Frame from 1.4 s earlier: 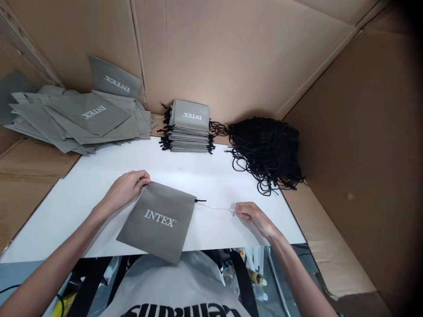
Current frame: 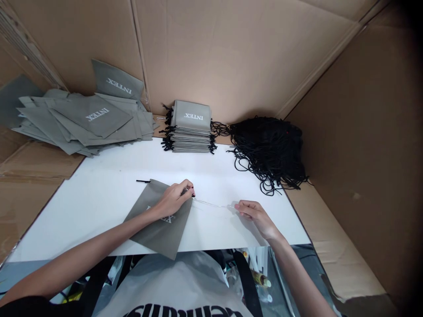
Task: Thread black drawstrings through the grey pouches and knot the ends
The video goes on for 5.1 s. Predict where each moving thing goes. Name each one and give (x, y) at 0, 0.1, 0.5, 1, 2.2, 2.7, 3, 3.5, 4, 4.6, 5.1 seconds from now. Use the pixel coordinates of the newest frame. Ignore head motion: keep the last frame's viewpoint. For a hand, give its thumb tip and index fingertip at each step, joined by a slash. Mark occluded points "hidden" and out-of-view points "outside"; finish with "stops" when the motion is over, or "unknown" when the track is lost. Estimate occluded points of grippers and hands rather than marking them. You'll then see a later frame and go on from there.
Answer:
grey INTEX pouch: (159, 222) (159, 222) (159, 224) (157, 222) (156, 218) (173, 217) (172, 218) (171, 219) (173, 220) stops
black drawstring: (193, 195) (193, 196) (195, 202) (207, 203) (194, 201) (148, 182) (151, 183) (208, 197) (211, 197) (147, 188) (157, 189)
thin clear threading needle: (217, 205) (217, 205) (225, 205) (253, 205) (230, 180) stops
left hand: (194, 190)/(193, 194) (193, 190)/(192, 194) (193, 197)/(191, 200) (189, 196)/(187, 199) (146, 181)/(147, 183) (136, 181)/(134, 184) (155, 181)/(158, 178) (162, 183)/(159, 187) (156, 183)/(156, 183) (140, 184)/(139, 184) (162, 190)/(162, 192)
right hand: (235, 204)/(246, 215) (235, 204)/(247, 215) (244, 202)/(261, 208) (273, 201)/(291, 206) (197, 201)/(194, 203) (212, 196)/(209, 199) (211, 196)/(209, 200) (215, 198)/(214, 202) (222, 199)/(219, 193) (199, 205)/(199, 196) (199, 201)/(196, 195)

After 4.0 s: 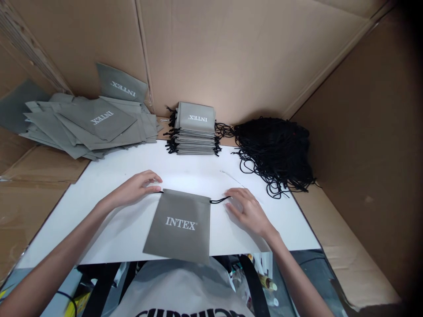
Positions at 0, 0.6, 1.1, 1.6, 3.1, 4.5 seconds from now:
grey INTEX pouch: (180, 225) (180, 225) (182, 227) (174, 221) (211, 227) (213, 212)
black drawstring: (218, 201) (153, 192) (163, 193) (164, 199) (169, 190) (170, 187)
left hand: (162, 187)/(161, 186) (146, 188)/(145, 188) (168, 194)/(167, 195) unknown
right hand: (229, 203)/(225, 196) (205, 209)/(205, 199) (206, 205)/(202, 198) (209, 205)/(198, 204) (243, 202)/(247, 208) (243, 201)/(242, 200)

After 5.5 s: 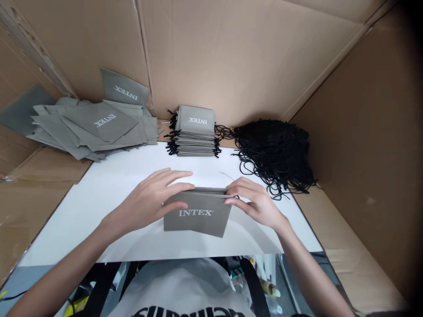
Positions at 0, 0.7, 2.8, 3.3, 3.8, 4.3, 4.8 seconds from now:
grey INTEX pouch: (197, 211) (181, 203) hidden hidden (158, 206) (170, 215) (191, 234)
black drawstring: (228, 195) (220, 193) hidden (204, 199) (205, 193) (213, 201) (237, 219)
left hand: (186, 202)/(191, 188) (184, 190)/(176, 196) unknown
right hand: (227, 203)/(226, 202) (223, 195)/(213, 188) (216, 191)/(213, 196) (205, 197)/(204, 202) (216, 193)/(213, 197) (200, 210)/(197, 203) (220, 208)/(222, 212)

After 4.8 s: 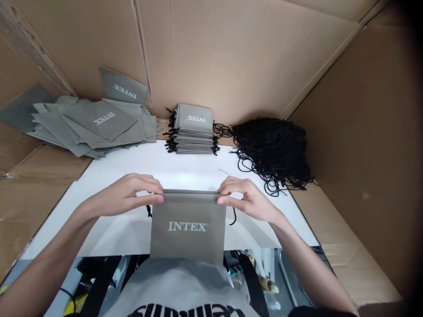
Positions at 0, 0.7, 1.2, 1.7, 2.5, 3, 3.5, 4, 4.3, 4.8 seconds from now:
grey INTEX pouch: (188, 226) (199, 218) (208, 226) (239, 242) (228, 236) (225, 233) (224, 211) (247, 196) (247, 196) (223, 219)
black drawstring: (233, 211) (175, 190) (191, 201) (188, 198) (186, 191) (187, 192) (202, 200) (196, 198) (197, 198) (195, 202)
left hand: (164, 199)/(158, 210) (191, 190)/(195, 173) (189, 198)/(185, 210) (173, 197)/(174, 200) (169, 190)/(170, 191) (164, 190)/(164, 194) (197, 195)/(203, 188) (199, 197)/(201, 206) (203, 199)/(201, 206) (194, 199)/(190, 214)
right hand: (216, 201)/(218, 205) (196, 200)/(195, 187) (195, 202)/(195, 207) (199, 195)/(202, 203) (201, 193)/(206, 201) (203, 195)/(208, 201) (200, 201)/(204, 200) (204, 197)/(211, 203) (207, 193)/(211, 201) (205, 206)/(209, 207)

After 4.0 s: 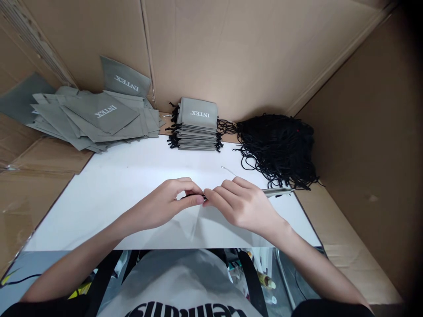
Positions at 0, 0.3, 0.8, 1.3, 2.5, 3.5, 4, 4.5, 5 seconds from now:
grey INTEX pouch: (254, 195) (255, 195) (228, 218) (238, 230) (225, 230) (226, 237) (223, 234) (243, 211) (241, 197)
left hand: (204, 195)/(205, 204) (208, 198)/(204, 204) (198, 197)/(194, 212) (179, 198)/(175, 208) (175, 192)/(172, 202) (180, 195)/(179, 205) (194, 203)/(204, 201) (198, 201)/(197, 212) (192, 187)/(194, 189)
right hand: (209, 196)/(215, 201) (212, 192)/(215, 199) (209, 204)/(212, 205) (215, 207)/(215, 208) (215, 201)/(212, 205) (206, 203)/(211, 213) (198, 204)/(201, 213) (204, 199)/(203, 201) (202, 199)/(194, 197)

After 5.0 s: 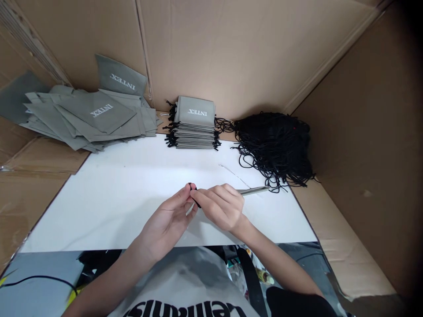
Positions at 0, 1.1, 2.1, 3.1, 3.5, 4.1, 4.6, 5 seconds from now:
grey INTEX pouch: (238, 194) (185, 183) (197, 216) (200, 192) (205, 197) (207, 216) (204, 210) (202, 210)
black drawstring: (195, 194) (203, 187) (195, 207) (196, 194) (202, 192) (205, 191) (200, 199) (198, 199)
left hand: (190, 185)/(191, 187) (194, 186)/(200, 183) (186, 198)/(202, 208) (198, 197)/(197, 199) (202, 188)/(202, 199) (202, 195)/(205, 195) (194, 197)/(199, 204) (198, 199)/(197, 205)
right hand: (199, 196)/(192, 195) (206, 190)/(201, 188) (191, 218)/(197, 214) (199, 196)/(197, 199) (204, 193)/(203, 198) (206, 192)/(204, 198) (199, 204)/(202, 203) (197, 204)/(199, 203)

